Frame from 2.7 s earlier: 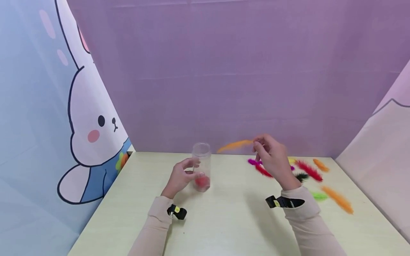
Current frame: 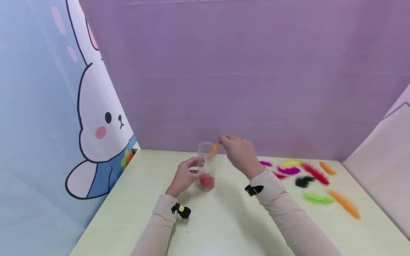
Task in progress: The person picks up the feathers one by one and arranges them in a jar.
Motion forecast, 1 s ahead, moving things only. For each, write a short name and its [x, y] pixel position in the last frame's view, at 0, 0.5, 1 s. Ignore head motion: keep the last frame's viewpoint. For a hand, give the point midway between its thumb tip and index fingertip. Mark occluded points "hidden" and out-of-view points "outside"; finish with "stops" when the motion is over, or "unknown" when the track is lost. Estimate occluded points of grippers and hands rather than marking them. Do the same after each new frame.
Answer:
small orange feather: [213, 151] [211, 153] [203, 174]

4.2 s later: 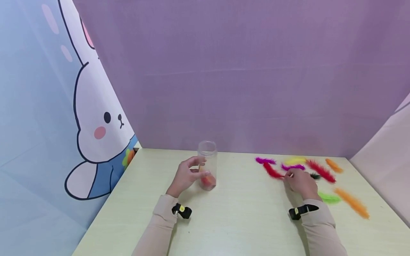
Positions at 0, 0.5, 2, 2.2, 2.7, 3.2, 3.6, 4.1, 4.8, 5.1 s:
slim red feather: [272, 171] [270, 168] [273, 167] [272, 170] [267, 168] [257, 163] [251, 158] [242, 148] [228, 133] [223, 129]
right hand: [285, 179] [278, 168] [277, 162] [275, 161] [269, 159] [263, 159] [257, 153] [251, 141] [240, 128] [235, 125]

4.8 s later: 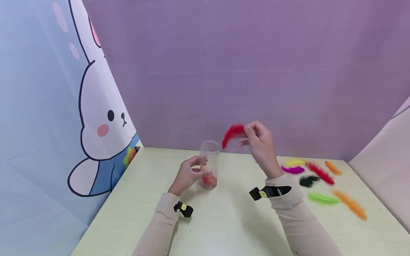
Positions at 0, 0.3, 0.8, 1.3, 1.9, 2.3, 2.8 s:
slim red feather: [231, 132] [227, 128] [222, 134] [220, 142] [217, 148] [210, 169] [210, 169]
right hand: [243, 128] [238, 124] [230, 129] [225, 136] [221, 143] [219, 145] [227, 150]

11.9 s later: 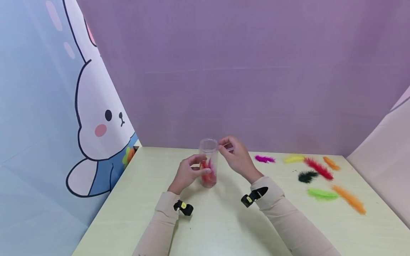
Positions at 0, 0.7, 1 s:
right hand: [218, 146] [238, 165] [250, 169]

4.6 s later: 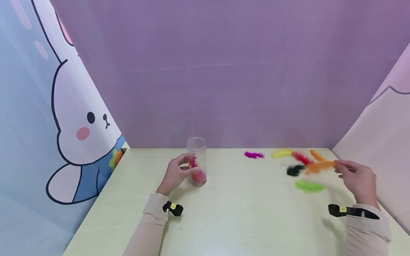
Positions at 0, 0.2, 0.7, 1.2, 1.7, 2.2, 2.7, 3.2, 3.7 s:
large orange feather: [320, 166] [316, 167] [306, 159] [302, 157] [293, 156] [284, 153] [271, 151] [256, 148] [247, 143]
right hand: [335, 164] [332, 163] [324, 159] [319, 157] [309, 155] [301, 152] [287, 148] [272, 142] [261, 135]

